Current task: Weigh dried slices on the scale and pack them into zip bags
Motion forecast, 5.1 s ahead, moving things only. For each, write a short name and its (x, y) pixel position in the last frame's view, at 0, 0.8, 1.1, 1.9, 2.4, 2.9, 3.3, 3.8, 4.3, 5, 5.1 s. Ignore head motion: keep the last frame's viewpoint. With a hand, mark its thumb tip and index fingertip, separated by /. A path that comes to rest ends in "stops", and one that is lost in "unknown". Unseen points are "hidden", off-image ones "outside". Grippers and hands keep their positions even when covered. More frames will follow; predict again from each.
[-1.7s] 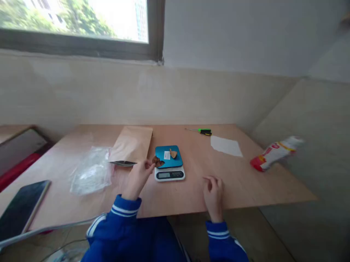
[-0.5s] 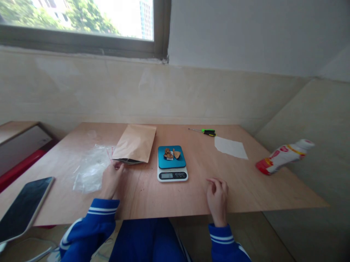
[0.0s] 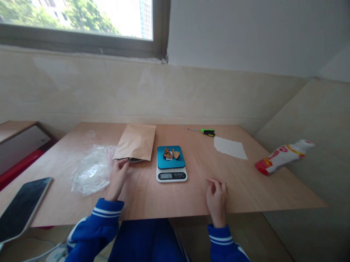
pale dried slice: hidden hidden hidden (157, 165) (166, 161) stops
left hand: (129, 161)/(129, 159) (134, 159)/(134, 164) (135, 158)/(134, 164) (154, 169)/(150, 171) (158, 162)/(155, 163) (129, 164)/(128, 160) (130, 159)/(130, 157) (133, 156)/(131, 158) unknown

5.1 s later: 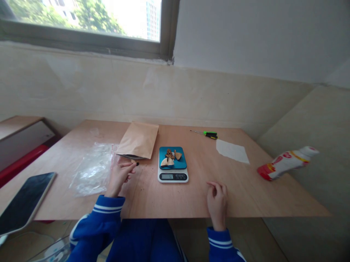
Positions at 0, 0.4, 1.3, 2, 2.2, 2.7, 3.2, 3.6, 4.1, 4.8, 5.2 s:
dark-edged dried slice: (135, 163) (172, 165) (177, 163) stops
dark round dried slice: hidden hidden hidden hidden hidden hidden hidden (137, 159) (174, 147) (175, 152) (176, 154)
left hand: (137, 162)/(135, 166) (178, 167)/(174, 166) (130, 160)/(129, 160) (123, 153)/(125, 150) (125, 150)/(127, 150) (135, 152)/(137, 152) (134, 154)/(137, 153) (133, 153)/(135, 152) (128, 153)/(131, 152) (129, 157)/(131, 155) (129, 158)/(131, 156)
right hand: (212, 187)/(207, 184) (212, 187)/(207, 184) (212, 187)/(207, 184) (208, 186)/(203, 183) (182, 185)/(175, 181) (149, 156)/(148, 151) (149, 159)/(147, 158) (148, 158)/(145, 157) (183, 148)/(183, 146) (185, 146)/(179, 148) (194, 154)/(188, 152)

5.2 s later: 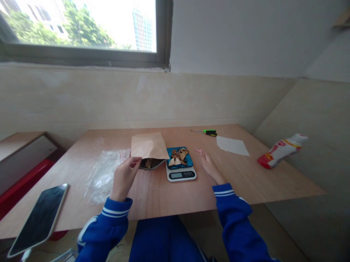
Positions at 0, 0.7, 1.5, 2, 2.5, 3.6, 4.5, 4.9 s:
clear zip bag with red seal: hidden hidden hidden (109, 173) (109, 172) (165, 183) (153, 174) (150, 174)
left hand: (140, 161)/(141, 160) (142, 162)/(143, 160) (136, 166)/(136, 165) (124, 174)/(122, 175) (119, 170)/(117, 174) (174, 203)/(160, 173) (153, 186)/(153, 178) (150, 186)/(153, 179)
right hand: (200, 152)/(193, 151) (150, 168)/(144, 165) (181, 178)/(173, 177) (190, 157)/(186, 150) (189, 163)/(183, 158) (174, 172)/(172, 171) (184, 163)/(182, 152) (200, 165)/(198, 158)

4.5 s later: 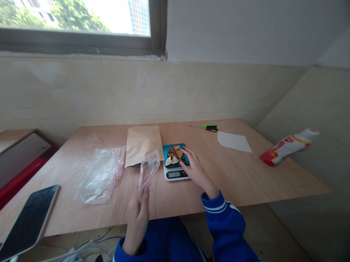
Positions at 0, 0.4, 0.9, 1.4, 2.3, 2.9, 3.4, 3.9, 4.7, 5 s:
clear zip bag with red seal: (148, 175) (144, 175) (128, 181) (114, 185) (162, 187) (155, 179) (155, 173) (156, 175) (155, 176) (156, 178)
pale dried slice: (171, 161) (171, 161) (171, 161) (171, 161) (171, 161) (171, 161) (171, 161) (171, 161) (172, 159) (159, 169)
dark-edged dried slice: (182, 161) (182, 161) (182, 161) (182, 161) (182, 161) (182, 161) (182, 160) (181, 154) (154, 176) (154, 176)
left hand: (147, 189)/(148, 179) (144, 189)/(147, 181) (131, 193)/(124, 177) (117, 201)/(107, 183) (158, 204)/(159, 186) (146, 187)/(143, 186) (145, 170)/(146, 164) (146, 169)/(145, 165) stops
right hand: (182, 161)/(180, 150) (199, 164)/(197, 156) (165, 177)/(160, 166) (132, 175)/(121, 166) (173, 176)/(168, 179) (169, 175)/(168, 168) (183, 163)/(186, 157) (182, 158)/(184, 156) (175, 159)/(178, 160) (171, 157)/(172, 153)

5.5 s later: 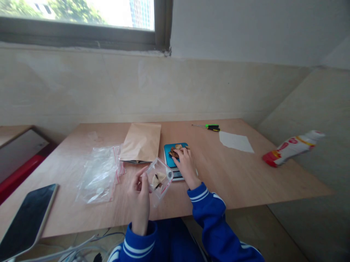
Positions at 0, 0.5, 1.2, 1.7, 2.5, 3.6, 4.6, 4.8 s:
clear zip bag with red seal: (159, 180) (160, 176) (158, 175) (158, 176) (159, 174) (167, 172) (166, 194) (162, 191)
dark round dried slice: (178, 148) (174, 145) (159, 174) (158, 175) hidden hidden hidden hidden
tan dried slice: hidden hidden (179, 147) (184, 148) (163, 168) hidden hidden hidden
left hand: (147, 173)/(147, 170) (149, 168)/(150, 164) (145, 168)/(148, 165) (145, 169)/(148, 165) (145, 168)/(148, 166) (152, 180)/(151, 166) (140, 179)/(141, 181) (132, 185)/(134, 185)
right hand: (174, 157)/(173, 151) (174, 154)/(174, 148) (180, 150)/(178, 142) (185, 147)/(181, 146) (177, 152)/(171, 151) (183, 168)/(175, 159) (170, 213)/(169, 181) (172, 199)/(172, 175)

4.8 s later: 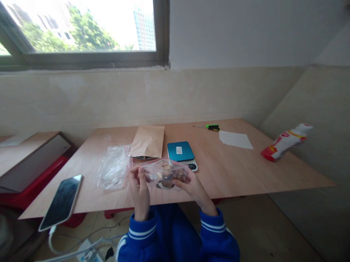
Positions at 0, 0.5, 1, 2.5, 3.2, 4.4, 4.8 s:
clear zip bag with red seal: (164, 175) (160, 177) (164, 180) (171, 174) (165, 177) (168, 179) (166, 181)
left hand: (141, 169)/(142, 171) (136, 173)/(136, 176) (138, 173)/(139, 175) (150, 167)/(151, 171) (146, 169)/(149, 173) (157, 171)/(155, 175) (161, 173)/(159, 177)
right hand: (172, 181)/(173, 164) (170, 188)/(170, 173) (180, 191)/(176, 179) (194, 164)/(192, 165) (180, 168)/(179, 170) (185, 169)/(181, 171) (177, 170)/(175, 173)

